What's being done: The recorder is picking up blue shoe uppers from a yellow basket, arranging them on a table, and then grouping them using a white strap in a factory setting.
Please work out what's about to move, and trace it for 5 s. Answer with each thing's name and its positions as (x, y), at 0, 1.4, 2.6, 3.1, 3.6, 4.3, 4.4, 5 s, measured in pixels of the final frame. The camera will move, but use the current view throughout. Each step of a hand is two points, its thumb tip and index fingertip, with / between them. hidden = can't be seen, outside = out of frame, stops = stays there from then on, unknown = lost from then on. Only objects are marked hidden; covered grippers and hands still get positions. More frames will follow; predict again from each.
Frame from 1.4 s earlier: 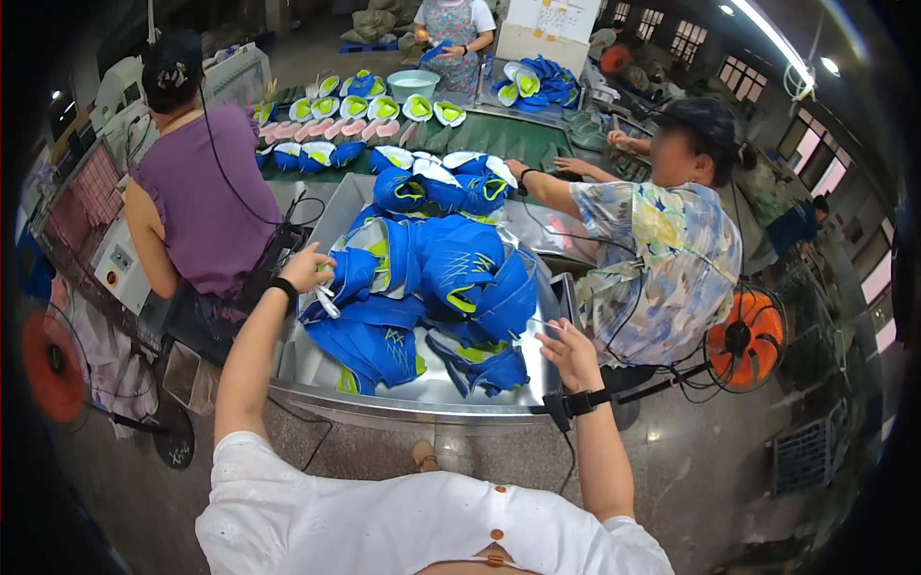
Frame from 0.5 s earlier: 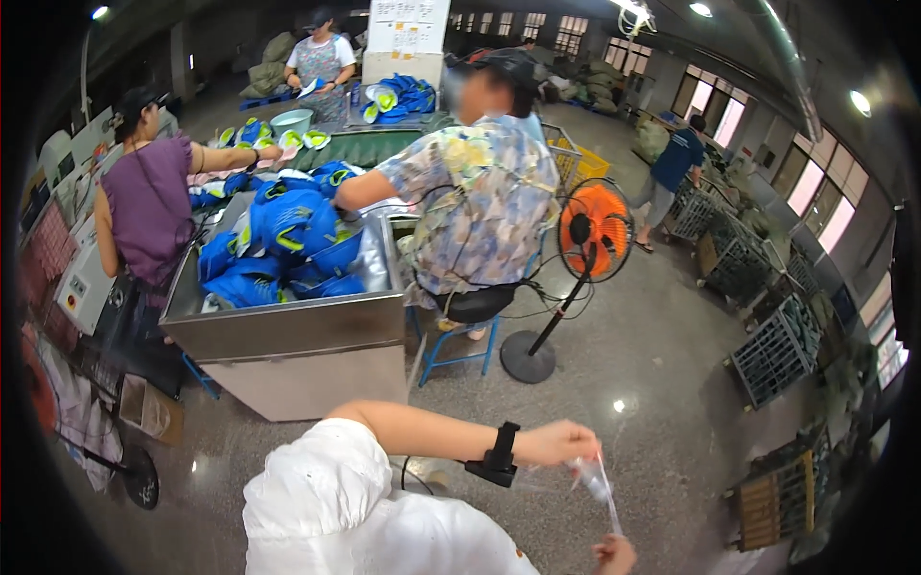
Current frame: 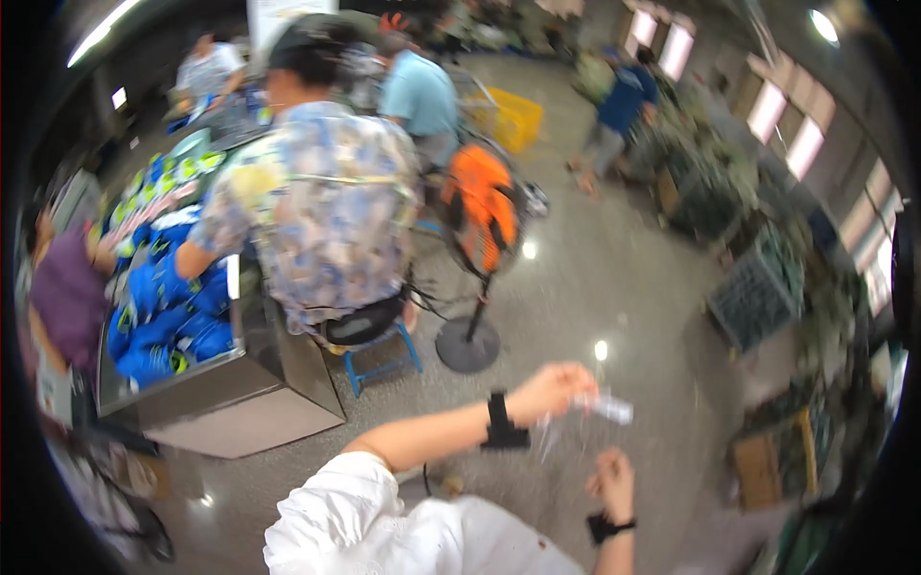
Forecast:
white plastic strap: (602, 407) (598, 132) (544, 83) (530, 76) (497, 66) (470, 51) (469, 51) (437, 52)
left hand: (586, 382)/(592, 389) (577, 126)/(580, 126) (527, 80)/(530, 82) (516, 74)/(514, 75) (488, 61)/(487, 63) (464, 48)/(464, 48) (463, 48)/(462, 49) (432, 50)/(433, 51)
right hand: (600, 462)/(601, 458) (631, 145)/(627, 151) (574, 91)/(573, 91) (557, 80)/(555, 81) (524, 71)/(523, 72) (490, 64)/(487, 64) (481, 57)/(477, 58) (448, 55)/(449, 57)

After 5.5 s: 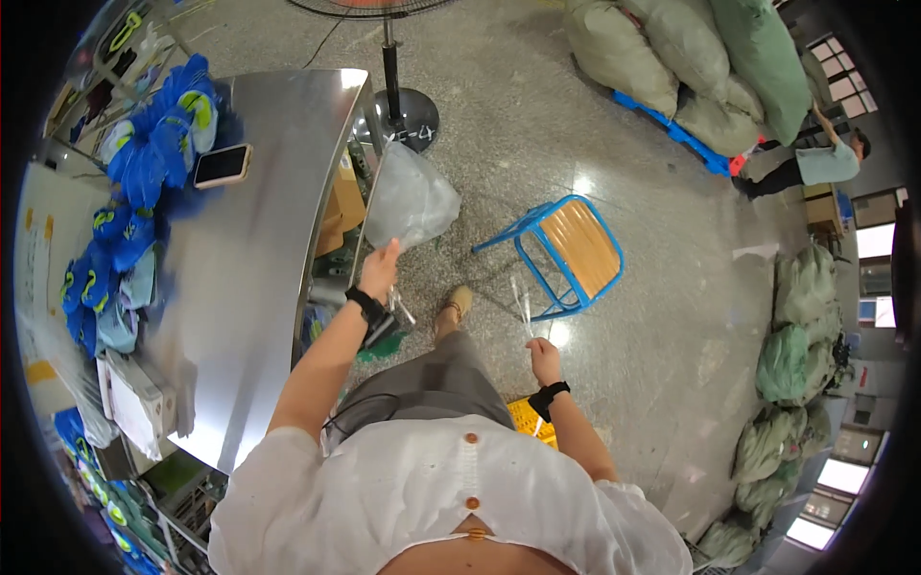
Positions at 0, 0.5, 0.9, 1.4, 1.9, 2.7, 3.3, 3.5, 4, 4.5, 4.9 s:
white plastic strap: (401, 306) (395, 270) (389, 233) (382, 177) (363, 298) (308, 441) (481, 573) (466, 543) (437, 556) (405, 554) outside
translucent plastic bag: (412, 201) (412, 201) (420, 183) (428, 171) (368, 351) (342, 573) outside outside (476, 536) (464, 550) (504, 536)
left hand: (396, 243)/(404, 252) (420, 209)/(412, 214) (436, 199)/(436, 205) (383, 180)/(402, 177) (389, 298)/(391, 279) outside/(301, 564) outside outside outside (467, 574)/(403, 573) (468, 557)/(428, 561)
right hand: (530, 345)/(526, 349) (550, 361)/(546, 371) (540, 324)/(539, 333) (430, 156)/(428, 159) (419, 323)/(394, 317) (334, 444)/(322, 438) (466, 566)/(459, 569) (446, 546)/(438, 540) (417, 527)/(425, 513) (399, 522)/(405, 528) (448, 530)/(450, 537)

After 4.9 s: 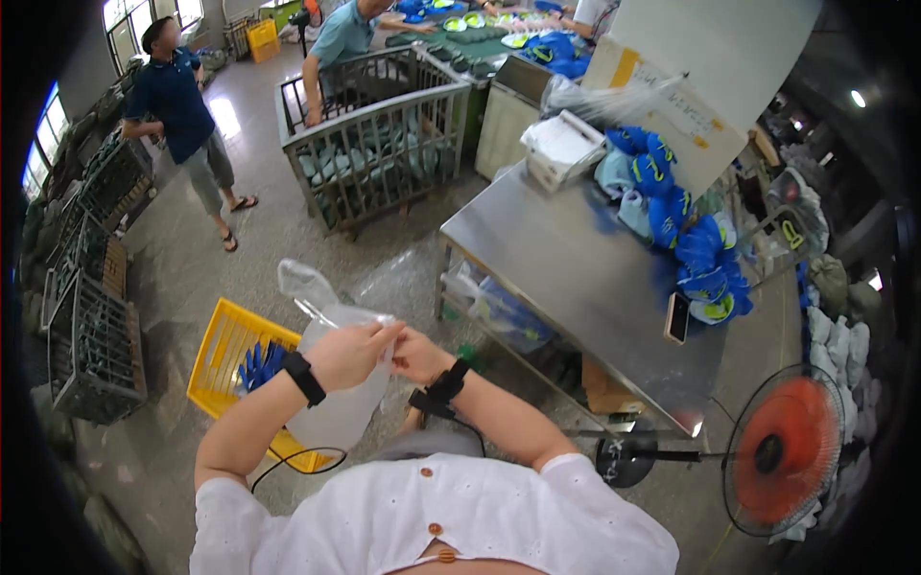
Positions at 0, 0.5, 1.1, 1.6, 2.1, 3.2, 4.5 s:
white plastic strap: (319, 313) (435, 364) (588, 439) (630, 421) (642, 452) (635, 422) (668, 449)
translucent plastic bag: (338, 381) (367, 397) (545, 450) (634, 436) (692, 409) (640, 425) (682, 426)
left hand: (380, 357)/(402, 326) (429, 369)/(416, 362) (587, 427)/(585, 421) (611, 459)/(615, 458) (639, 482)/(642, 483) (616, 420)/(620, 408) (636, 449)/(630, 451)
right hand: (386, 350)/(379, 346) (435, 367)/(432, 355) (602, 452)/(597, 445) (611, 465)/(616, 454) (632, 482)/(626, 485) (666, 427)/(663, 428) (665, 457)/(664, 453)

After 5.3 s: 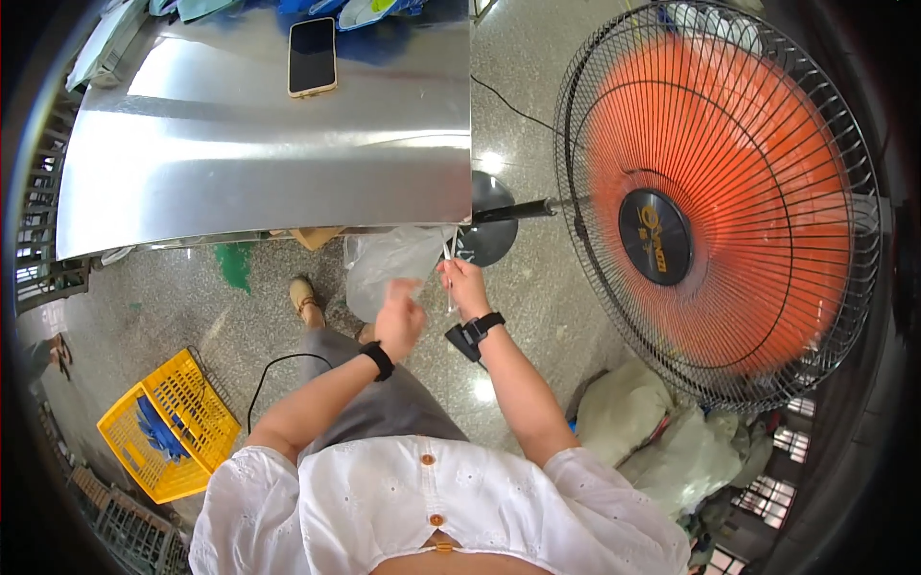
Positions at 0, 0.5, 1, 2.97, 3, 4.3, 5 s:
white plastic strap: (448, 256) (444, 252) (449, 245) (447, 249) (448, 251) (481, 232) (461, 236)
left hand: (425, 307)/(422, 286) (446, 244)/(455, 245) (442, 239)/(440, 247) (440, 245)/(441, 248) (441, 244)/(442, 248) (432, 219)/(428, 210) (455, 242)/(461, 239)
right hand: (443, 259)/(435, 270) (445, 267)/(442, 275) (453, 259)/(449, 248) (467, 251)/(455, 249) (472, 256)/(460, 253) (496, 234)/(489, 233) (457, 249)/(456, 239)

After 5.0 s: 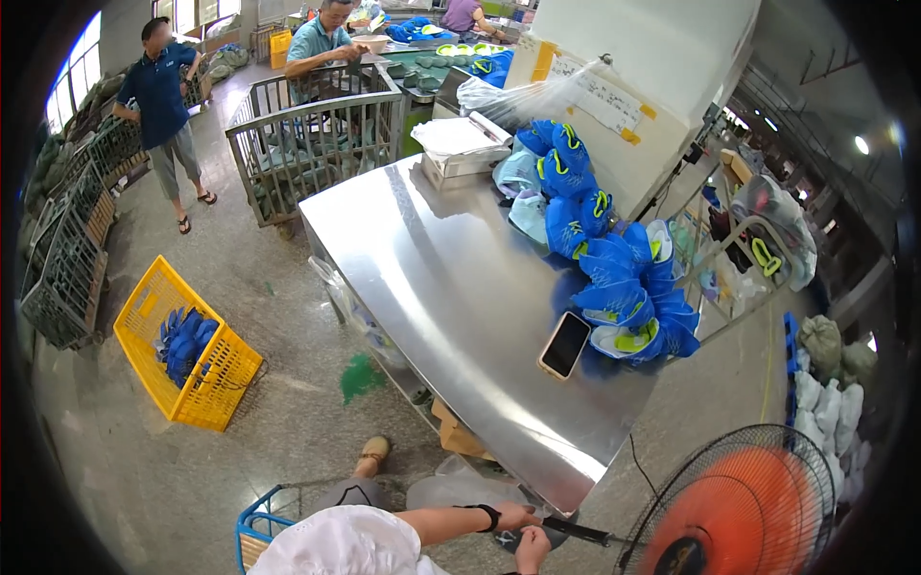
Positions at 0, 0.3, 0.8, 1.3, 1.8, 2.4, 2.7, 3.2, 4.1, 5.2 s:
left hand: (532, 521)/(536, 522) (534, 508)/(534, 515) (525, 526)/(531, 524) (525, 514)/(525, 517) (529, 524)/(522, 521) (529, 524)/(523, 520) (521, 512)/(517, 512) (397, 478)/(404, 460) (219, 397)/(223, 403) (192, 372)/(191, 373)
right hand: (530, 526)/(534, 520) (543, 505)/(543, 499) (537, 514)/(540, 513) (530, 521)/(528, 520) (536, 523)/(531, 522) (540, 524)/(536, 523) (560, 519)/(559, 519) (544, 548)/(545, 552) (256, 281)/(260, 282) (262, 194)/(268, 197)

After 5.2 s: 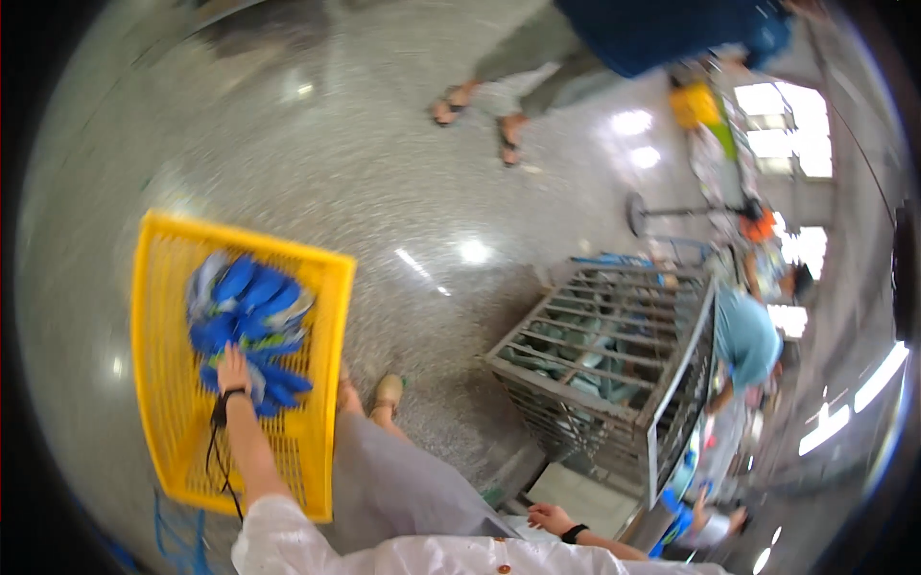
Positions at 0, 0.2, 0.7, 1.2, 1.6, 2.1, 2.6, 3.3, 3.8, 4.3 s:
bundle of blue shoe uppers: (250, 331) (273, 312) (271, 410) outside outside outside outside outside outside outside
left hand: (252, 364)/(251, 348) (261, 374)/(258, 370) (228, 303)/(233, 279) unknown
right hand: (534, 513)/(529, 512) (513, 522)/(508, 520) (459, 526)/(454, 518) (452, 574)/(454, 561) outside outside outside outside outside outside

